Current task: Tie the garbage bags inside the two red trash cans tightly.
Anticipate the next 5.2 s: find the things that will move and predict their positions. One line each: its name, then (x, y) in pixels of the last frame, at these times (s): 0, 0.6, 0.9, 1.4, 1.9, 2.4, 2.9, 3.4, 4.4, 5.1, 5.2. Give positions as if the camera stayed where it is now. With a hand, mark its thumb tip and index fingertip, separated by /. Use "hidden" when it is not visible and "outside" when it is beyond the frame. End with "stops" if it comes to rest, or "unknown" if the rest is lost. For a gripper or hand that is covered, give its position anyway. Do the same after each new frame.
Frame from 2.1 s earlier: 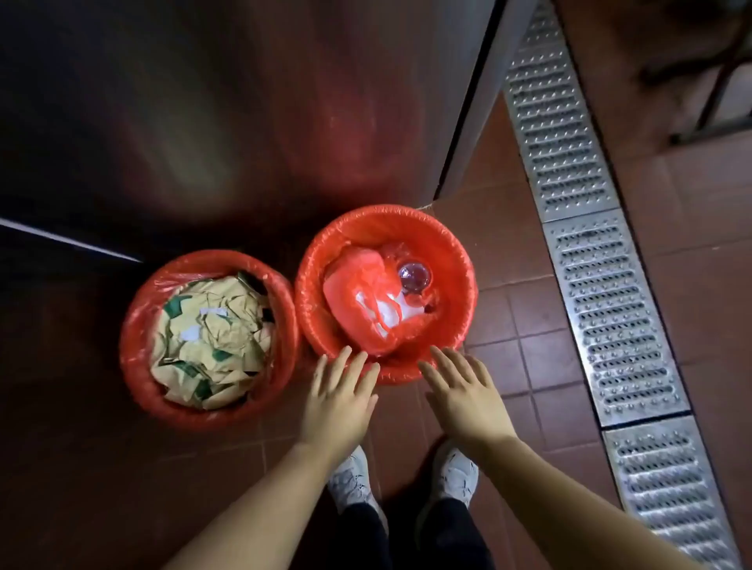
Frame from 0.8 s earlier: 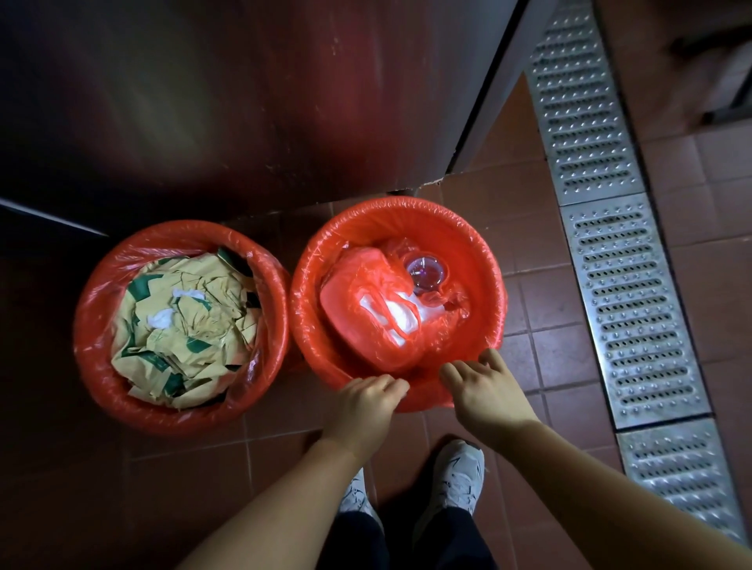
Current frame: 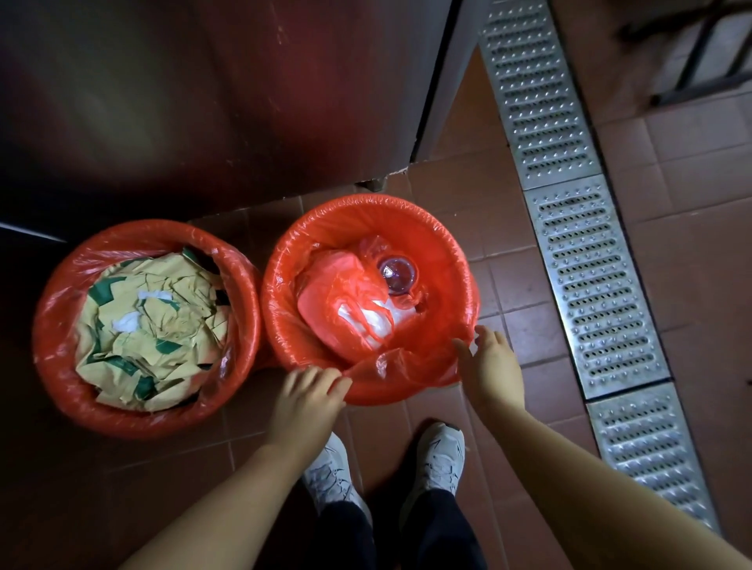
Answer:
red garbage bag with plastic waste: (370, 299) (368, 293) (364, 295) (367, 298) (371, 297) (371, 292) (371, 291) (385, 279) (370, 301) (359, 299) (360, 305)
left hand: (339, 406)/(344, 386) (350, 361)/(358, 351) (342, 349)/(343, 345) (288, 262)/(274, 238) (309, 252)/(311, 253) (298, 258)/(294, 236) (287, 240)/(285, 253) (341, 234)/(347, 245) (367, 305)/(384, 301) (288, 285)/(277, 296) (244, 280)/(245, 288)
right hand: (458, 339)/(471, 333) (439, 310)/(431, 316) (409, 324)/(413, 323) (435, 279)/(457, 262) (457, 286)/(448, 287) (426, 282)/(425, 294) (457, 298)/(449, 305) (466, 230)/(457, 249) (411, 314)/(367, 269) (428, 322)/(440, 314) (449, 335)/(452, 320)

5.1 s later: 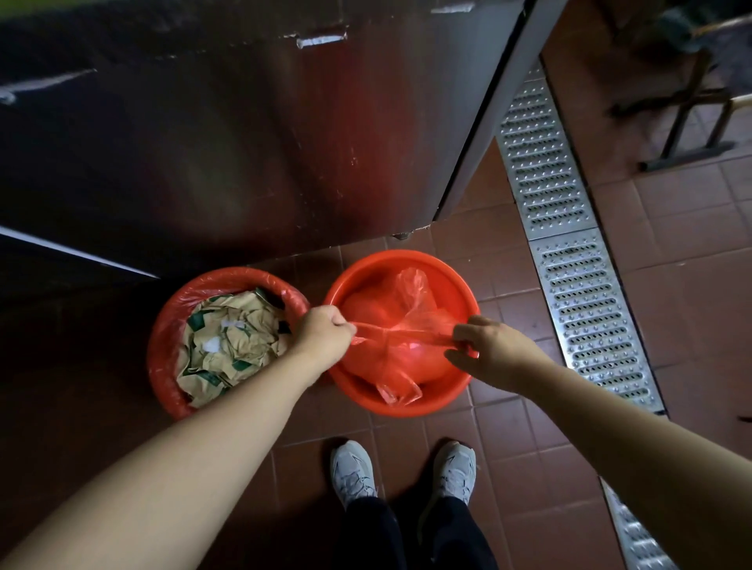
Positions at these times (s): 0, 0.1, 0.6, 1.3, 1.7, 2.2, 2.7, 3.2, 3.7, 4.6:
left hand: (350, 325)/(344, 333) (319, 320)/(318, 325) (346, 295)/(349, 290) (343, 309)/(348, 319) (393, 344)/(410, 339) (409, 355)/(400, 349) (371, 300)/(363, 305) (343, 303)/(334, 318) (397, 335)/(398, 345) (241, 402)/(239, 410)
right hand: (448, 355)/(457, 349) (463, 364)/(465, 354) (420, 331)/(438, 358) (482, 368)/(490, 381) (445, 339)/(418, 330) (402, 363)/(401, 346) (434, 350)/(453, 364) (480, 362)/(483, 367) (452, 347)/(449, 356) (315, 386)/(316, 390)

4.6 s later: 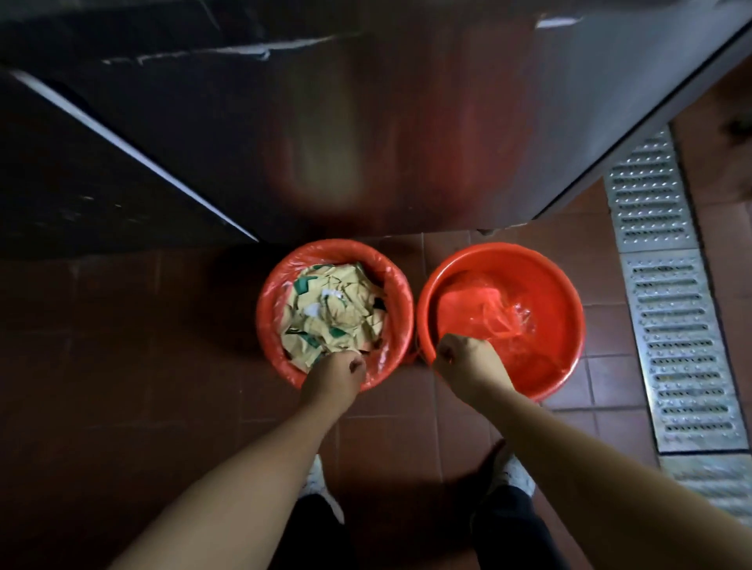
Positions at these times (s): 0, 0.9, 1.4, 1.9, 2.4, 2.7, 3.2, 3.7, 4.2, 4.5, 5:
red garbage bag with paper scraps: (334, 314) (332, 316) (331, 309) (330, 313) (329, 322) (327, 347) (340, 361) (336, 361) (334, 363) (337, 364) (328, 360)
red trash can with wire handle: (335, 316) (335, 316) (335, 316) (335, 316) (329, 323) (326, 349) (336, 369) (329, 368) (321, 370) stops
left hand: (365, 363)/(362, 370) (309, 393)/(316, 384) (314, 365)/(312, 365) (321, 397)/(325, 385) (318, 397)/(316, 399) (312, 419)/(325, 422) (335, 407)/(339, 397) (336, 404)/(338, 400) (286, 368)/(285, 349) (268, 363)/(261, 357) (303, 356)/(305, 360)
right hand: (441, 359)/(441, 363) (352, 402)/(346, 392) (353, 371)/(350, 369) (362, 400)/(362, 384) (366, 396)/(363, 398) (380, 427)/(373, 424) (414, 383)/(422, 376) (405, 369)/(402, 374) (374, 364)/(396, 349) (390, 368)/(402, 359) (356, 370)/(349, 355)

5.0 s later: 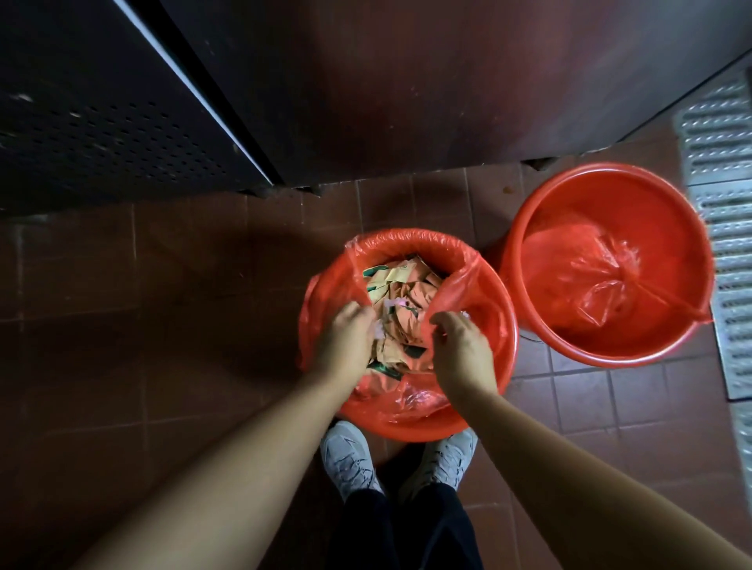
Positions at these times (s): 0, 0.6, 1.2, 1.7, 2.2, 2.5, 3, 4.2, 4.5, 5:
red garbage bag with paper scraps: (403, 327) (408, 326) (421, 329) (445, 335) (430, 348) (451, 340) (493, 317) (521, 373) (521, 283) (541, 356)
left hand: (368, 323)/(371, 328) (316, 321)/(304, 317) (341, 271)/(351, 276) (397, 286)/(426, 315) (445, 356)/(468, 345) (449, 335)/(490, 339) (481, 305)/(544, 310) (534, 314)/(514, 287) (373, 243)/(364, 255) (546, 127)/(531, 188)
right hand: (444, 336)/(430, 317) (504, 324)/(548, 299) (512, 292)/(505, 305) (532, 336)/(528, 312) (469, 355)/(448, 328) (503, 310)/(479, 283) (612, 273)/(573, 227) (594, 353)/(645, 332) (643, 350)/(662, 387) (609, 359)/(594, 384)

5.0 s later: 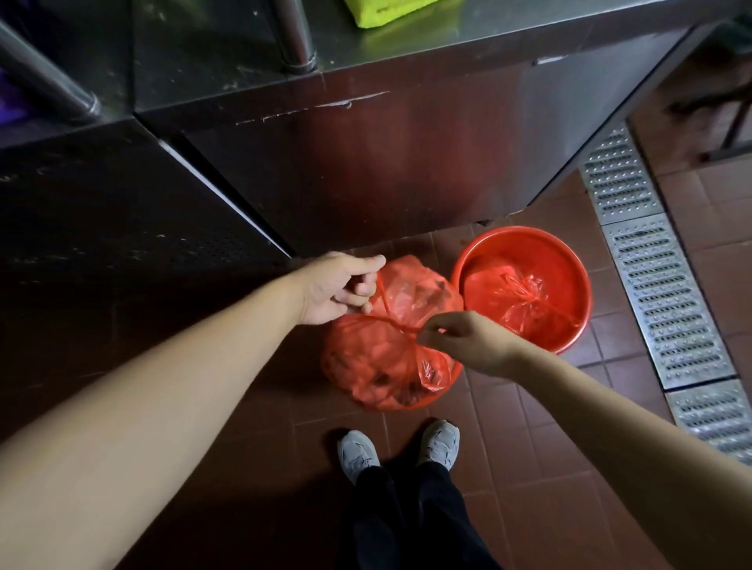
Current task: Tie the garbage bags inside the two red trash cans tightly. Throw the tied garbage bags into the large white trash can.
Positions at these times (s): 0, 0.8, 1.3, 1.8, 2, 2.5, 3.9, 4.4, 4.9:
red garbage bag with paper scraps: (394, 335) (396, 306) (386, 359) (388, 318) (394, 316) (394, 344) (411, 328) (428, 307) (425, 311)
left hand: (385, 263)/(377, 283) (338, 255)/(346, 256) (380, 318)/(388, 314) (396, 325)/(386, 317) (358, 286)/(346, 280) (329, 286)/(311, 300) (431, 297)/(448, 305) (510, 288)/(513, 287) (519, 283)/(508, 290)
right hand: (421, 335)/(422, 346) (459, 374)/(468, 381) (418, 328)/(395, 310) (391, 341)/(389, 326) (423, 335)/(441, 343) (484, 365)/(480, 365) (506, 334)/(506, 332) (587, 318)/(578, 310) (581, 327)/(575, 321)

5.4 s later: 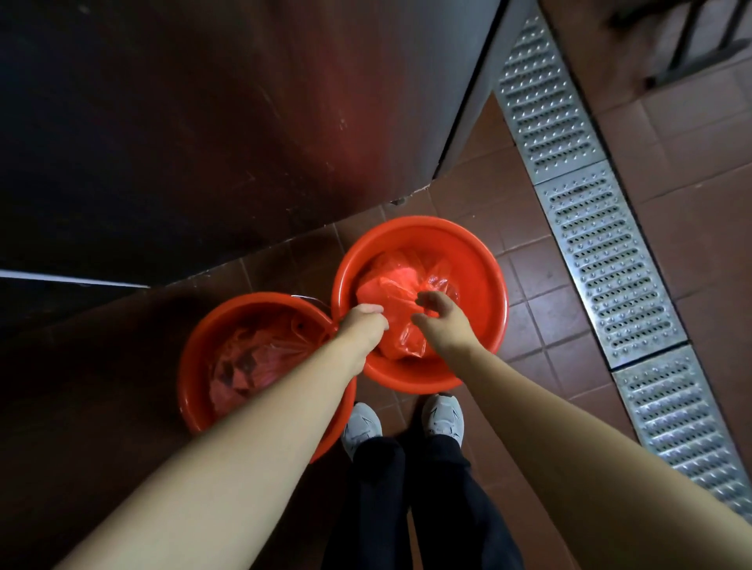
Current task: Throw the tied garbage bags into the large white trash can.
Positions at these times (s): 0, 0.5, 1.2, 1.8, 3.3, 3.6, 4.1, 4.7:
red garbage bag with plastic waste: (403, 299) (404, 299) (403, 309) (403, 327) outside outside hidden hidden
red garbage bag with paper scraps: (264, 364) (261, 367) (197, 408) (100, 476) hidden hidden hidden hidden
left hand: (387, 326)/(386, 306) (380, 334)/(382, 318) (238, 395)/(242, 403) (155, 419)/(163, 430) unknown
right hand: (416, 317)/(416, 297) (400, 324)/(401, 321) (426, 309)/(434, 316) (461, 314)/(468, 340) unknown

